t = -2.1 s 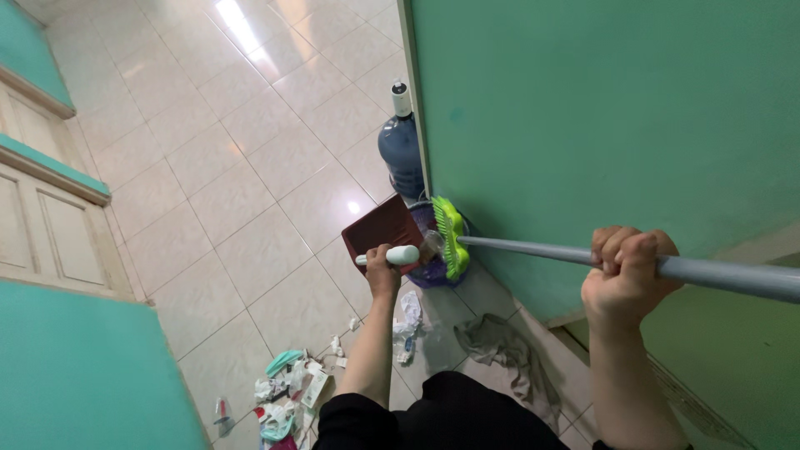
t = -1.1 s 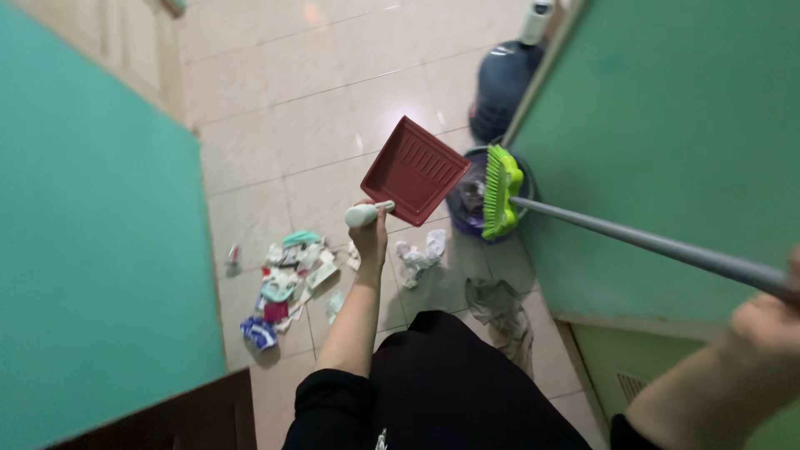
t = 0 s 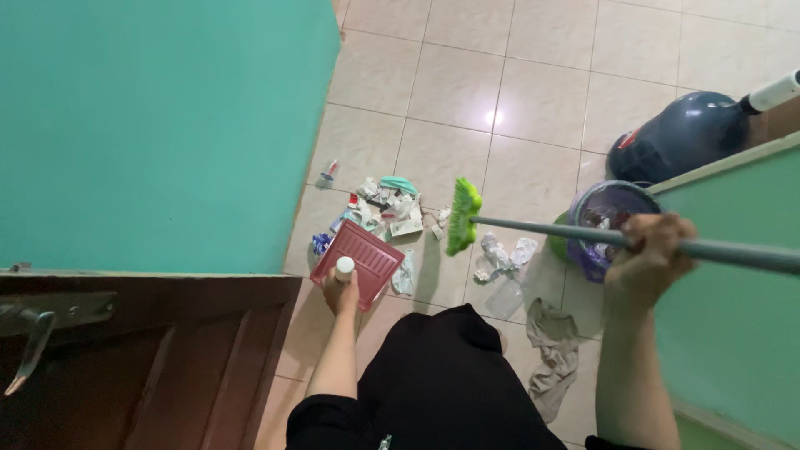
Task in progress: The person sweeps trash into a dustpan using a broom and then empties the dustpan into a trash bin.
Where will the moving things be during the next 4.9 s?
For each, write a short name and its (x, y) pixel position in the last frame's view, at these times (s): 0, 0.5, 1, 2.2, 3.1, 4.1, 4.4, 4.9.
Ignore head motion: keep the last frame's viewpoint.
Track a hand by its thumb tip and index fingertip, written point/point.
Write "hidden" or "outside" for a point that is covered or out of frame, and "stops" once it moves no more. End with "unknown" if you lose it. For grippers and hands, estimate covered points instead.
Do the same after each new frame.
dark red dustpan with white handle: (360, 262) (366, 263) (362, 243) (366, 240) (382, 236) (388, 223) (411, 214) (443, 210)
lime green broom with gray handle: (464, 216) (438, 179) (431, 152) (379, 188) (400, 190) (452, 162) (483, 181) (535, 203)
small green and white carton: (406, 224) (406, 224) (406, 224) (386, 245) (398, 253) (397, 232) (416, 218) (442, 204)
left hand: (356, 269)/(339, 265) (364, 269)/(350, 266) (365, 251)/(358, 248) (372, 253)/(360, 251) (365, 258)/(356, 259) (359, 257)/(350, 258) (362, 251)/(352, 250) (372, 228)/(364, 225)
right hand: (676, 218)/(661, 244) (636, 179)/(637, 194) (534, 206)/(528, 207) (556, 217)/(546, 223) (596, 208)/(585, 215) (655, 216)/(644, 222) (696, 255)/(683, 260) outside/(774, 364)

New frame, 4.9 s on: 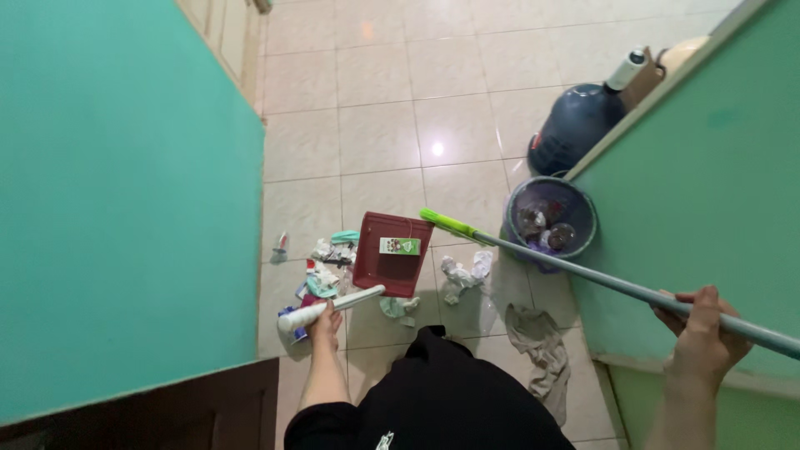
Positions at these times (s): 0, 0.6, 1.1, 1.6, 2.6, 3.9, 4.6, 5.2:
dark red dustpan with white handle: (392, 255) (442, 247) (492, 224) (534, 180) (561, 137) (610, 113) (609, 107) (603, 103)
lime green broom with gray handle: (458, 228) (549, 265) (618, 262) (650, 223) (716, 118) (795, 84) (752, 75) (723, 107)
small green and white carton: (400, 246) (437, 248) (479, 228) (512, 196) (524, 177) (554, 179) (556, 188) (567, 197)
left hand: (332, 294)/(324, 293) (377, 237)/(370, 235) (443, 199)/(433, 197) (497, 165)/(485, 161) (539, 118)/(527, 116) (605, 121)/(616, 106) (620, 128)/(628, 112) (617, 125)/(625, 113)
right hand: (709, 289)/(685, 300) outside outside outside outside outside outside outside

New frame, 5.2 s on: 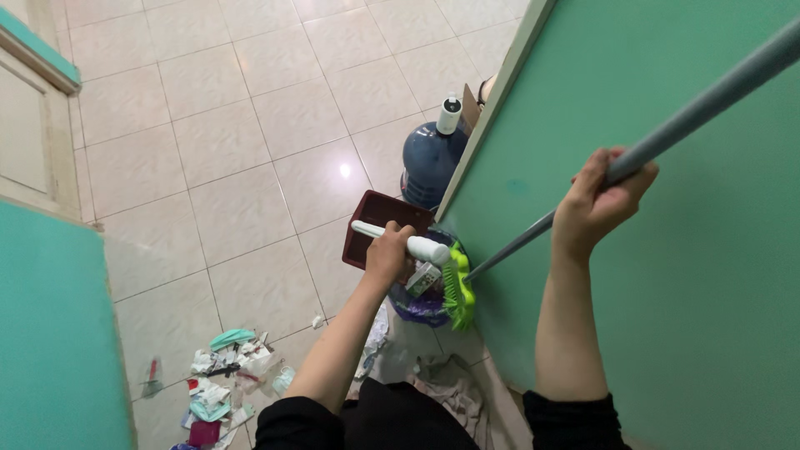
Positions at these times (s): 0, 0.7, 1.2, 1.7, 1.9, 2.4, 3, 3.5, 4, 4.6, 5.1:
dark red dustpan with white handle: (388, 231) (337, 275) (235, 396) outside outside outside outside (179, 424) (177, 414) (177, 399) (172, 401)
lime green broom with gray handle: (459, 286) (415, 318) (315, 385) (197, 415) (168, 414) (137, 390) (123, 368) (118, 368) (111, 366) (148, 350) (141, 363)
small green and white carton: (422, 279) (427, 270) (430, 264) stops
teal face mask: (231, 339) (231, 339) (231, 339) (231, 339) (231, 339) (231, 339) (198, 344) hidden hidden (187, 336) (162, 346)
left hand: (409, 252)/(413, 238) (312, 291)/(306, 282) (201, 433)/(183, 440) outside outside outside outside (188, 415)/(177, 423) (188, 409)/(176, 414) (188, 400)/(176, 400) (187, 390)/(176, 391)
right hand: (604, 154)/(609, 161) (701, 215)/(662, 218) (482, 208)/(465, 226) (246, 261)/(248, 270) (226, 279)/(231, 286) (212, 310)/(212, 312) (231, 313)/(236, 315) (245, 300)/(246, 306) (229, 289)/(230, 296) (190, 297)/(204, 295) (196, 299)/(201, 306)

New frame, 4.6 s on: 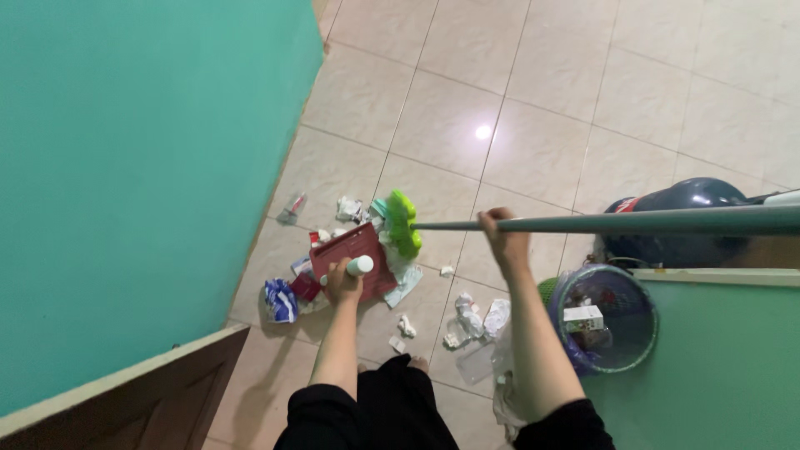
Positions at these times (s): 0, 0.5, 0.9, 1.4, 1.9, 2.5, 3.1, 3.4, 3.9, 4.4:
dark red dustpan with white handle: (354, 262) (349, 261) (369, 260) (343, 251) (355, 244) (347, 258) (340, 257) (339, 264) stops
lime green broom with gray handle: (402, 224) (388, 229) (391, 221) (438, 192) (394, 200) (416, 188) (346, 202) (348, 218) (391, 175) (394, 195)
teal face mask: (381, 209) (369, 205) (374, 194) (374, 194) (374, 194) (374, 194) (379, 195) (382, 195) (387, 196) (377, 220)
crushed clear plastic cup: hidden hidden (397, 267) (391, 245) (376, 249) (357, 255) (353, 266) stops
crumpled white paper scrap: hidden hidden hidden hidden (367, 217) (347, 234) (337, 235) (336, 241) stops
left hand: (362, 271)/(353, 263) (366, 262)/(358, 255) (365, 261)/(353, 249) (359, 251)/(359, 244) (367, 244)/(366, 237) (343, 260)/(335, 255) (342, 260)/(330, 255) (336, 264)/(326, 261) (337, 265)/(330, 265) (336, 273)/(327, 268)
right hand: (481, 214)/(485, 219) (484, 220)/(474, 227) (520, 230)/(508, 235) (511, 244)/(505, 243) (511, 256)/(501, 258) (514, 245)/(507, 241) (459, 253)/(453, 253) (503, 255)/(495, 255) (506, 245)/(500, 243) (589, 246)/(581, 240)

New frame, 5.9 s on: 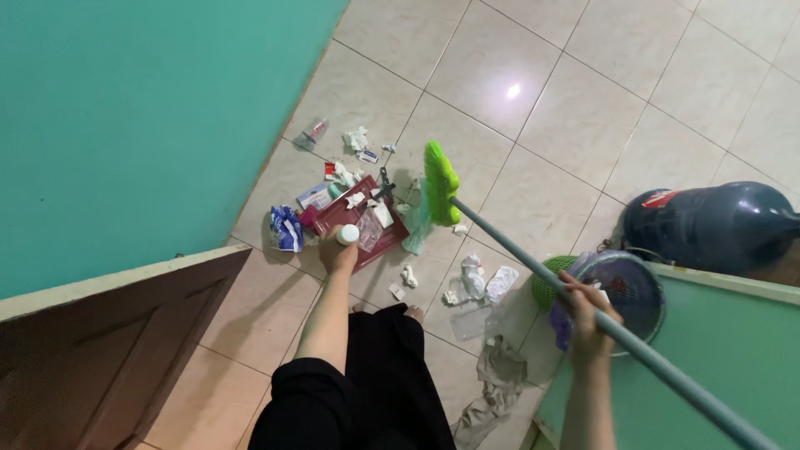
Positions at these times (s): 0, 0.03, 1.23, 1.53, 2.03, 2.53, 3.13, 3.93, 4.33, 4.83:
dark red dustpan with white handle: (361, 225) (362, 226) (400, 240) (455, 285) (567, 358) (662, 414) (690, 421) (729, 424) (771, 436) (782, 427)
lime green broom with gray handle: (440, 185) (442, 186) (476, 289) (555, 395) outside outside outside outside outside outside
teal face mask: (422, 210) (422, 211) (425, 246) (479, 296) (581, 379) (669, 449) outside outside outside outside
crushed clear plastic cup: (369, 230) (369, 231) (411, 250) (462, 297) (573, 374) (658, 430) (682, 425) (723, 428) (762, 441) hidden
small black plastic stick: (384, 185) (384, 186) (436, 198) (499, 250) (621, 325) hidden hidden hidden hidden hidden
crumpled white paper scrap: (355, 200) (355, 201) (401, 216) (463, 260) (587, 336) (692, 398) (736, 424) (773, 431) outside outside
left hand: (354, 235)/(346, 231) (354, 236)/(346, 232) (359, 255)/(348, 246) (405, 286)/(396, 276) (509, 342)/(502, 326) (605, 407)/(601, 391) (632, 434)/(652, 437) (673, 424)/(698, 427) (718, 441)/(738, 436) (741, 446)/(770, 431)
right hand: (576, 294)/(567, 286) (568, 292)/(560, 284) outside outside outside outside outside outside outside outside

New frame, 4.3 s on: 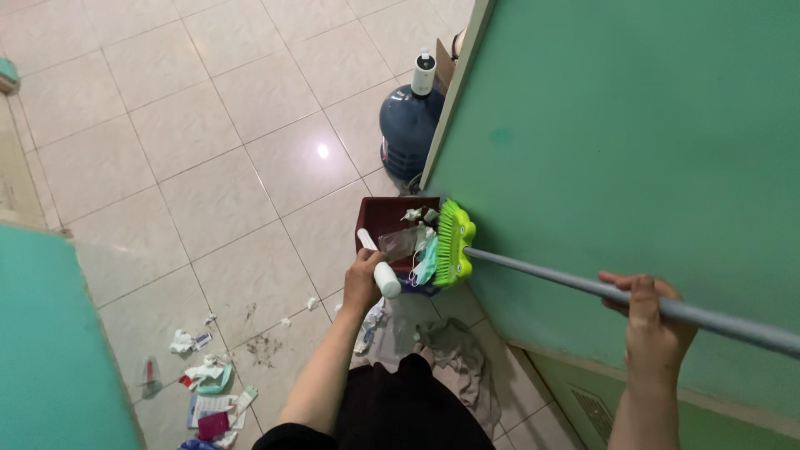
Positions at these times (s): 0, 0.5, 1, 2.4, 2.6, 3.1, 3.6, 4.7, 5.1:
dark red dustpan with white handle: (398, 235) (397, 224) (391, 221) (376, 215) (374, 218) (381, 217) (372, 212) (373, 213) (343, 235)
lime green broom with gray handle: (454, 244) (442, 236) (436, 247) (415, 252) (421, 254) (425, 251) (417, 256) (413, 259) (399, 280)
teal face mask: (426, 260) (424, 261) (425, 259) (406, 276) stops
left hand: (386, 270)/(386, 257) (400, 256)/(395, 233) (409, 229)/(412, 213) (401, 245)/(406, 240) (402, 247)/(408, 240) (417, 252)/(423, 246) (408, 248)/(416, 241) (406, 243)/(409, 237) (355, 268)/(355, 252)
right hand: (641, 272)/(620, 283) (560, 178)/(545, 198) (476, 163)/(481, 167) (493, 140)/(497, 145) (498, 150)/(504, 150) (535, 166)/(540, 166) (484, 162)/(490, 160) (480, 128)/(487, 130) (528, 133)/(532, 136)

